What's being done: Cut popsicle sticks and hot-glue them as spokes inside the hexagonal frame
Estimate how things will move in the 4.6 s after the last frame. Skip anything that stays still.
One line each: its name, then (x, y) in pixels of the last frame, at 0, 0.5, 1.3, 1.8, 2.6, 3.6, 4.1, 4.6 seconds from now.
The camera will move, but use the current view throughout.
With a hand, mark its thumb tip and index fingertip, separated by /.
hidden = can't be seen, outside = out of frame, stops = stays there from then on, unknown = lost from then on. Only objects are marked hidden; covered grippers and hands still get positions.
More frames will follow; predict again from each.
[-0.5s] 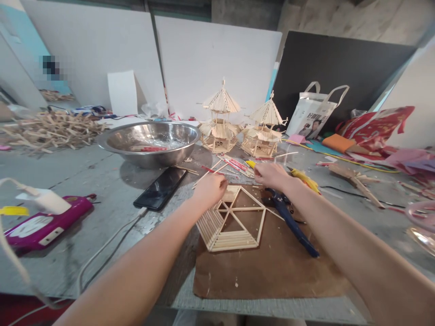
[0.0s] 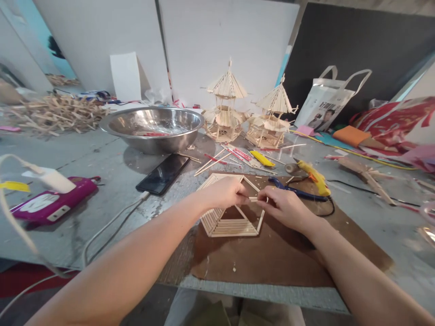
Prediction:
short wooden stick: (253, 198) (250, 213) (245, 217) (245, 219) (245, 217) (266, 169) hidden hidden
left hand: (249, 203)/(244, 206) (243, 216)/(243, 216) (237, 220)/(240, 221) (236, 219)/(239, 223) (236, 220)/(239, 220) (257, 169)/(256, 172) unknown
right hand: (261, 202)/(260, 203) (259, 206)/(257, 210) (257, 217)/(254, 220) (255, 219)/(251, 222) (256, 215)/(252, 217) (299, 139)/(297, 141) (335, 96)/(329, 101) (276, 163)/(274, 163)

